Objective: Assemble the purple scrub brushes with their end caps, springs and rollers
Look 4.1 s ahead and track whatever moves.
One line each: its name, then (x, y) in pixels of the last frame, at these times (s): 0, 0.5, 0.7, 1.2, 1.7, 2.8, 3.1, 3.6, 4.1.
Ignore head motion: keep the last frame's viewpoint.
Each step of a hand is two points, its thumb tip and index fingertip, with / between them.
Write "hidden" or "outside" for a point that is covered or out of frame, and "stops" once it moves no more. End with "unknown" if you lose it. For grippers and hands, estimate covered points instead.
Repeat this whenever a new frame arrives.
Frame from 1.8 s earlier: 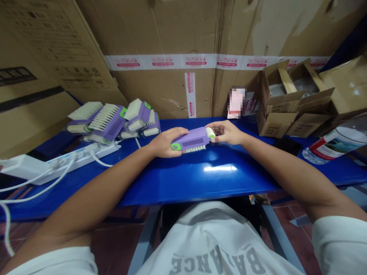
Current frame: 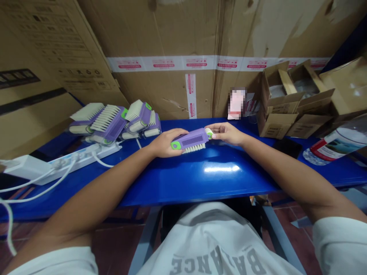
left hand: (182, 150)/(188, 134) (183, 150)/(189, 134) (183, 149)/(188, 134) (182, 149)/(188, 133) (183, 149)/(188, 134) (182, 135)/(187, 134) (185, 155)/(187, 128) (185, 151)/(186, 133) (186, 151)/(185, 128)
right hand: (210, 139)/(204, 130) (210, 140)/(204, 130) (210, 140)/(204, 131) (207, 140)/(204, 127) (208, 140)/(209, 124) (205, 128)/(211, 140) (206, 125)/(213, 139) (216, 124)/(225, 134) (234, 126)/(245, 118)

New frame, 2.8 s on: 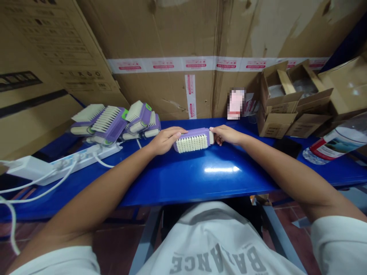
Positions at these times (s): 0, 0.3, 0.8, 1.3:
left hand: (181, 135)/(187, 134) (185, 155)/(186, 128) (185, 151)/(186, 134) (186, 151)/(185, 128)
right hand: (205, 128)/(210, 140) (205, 125)/(212, 139) (216, 124)/(224, 134) (233, 126)/(244, 118)

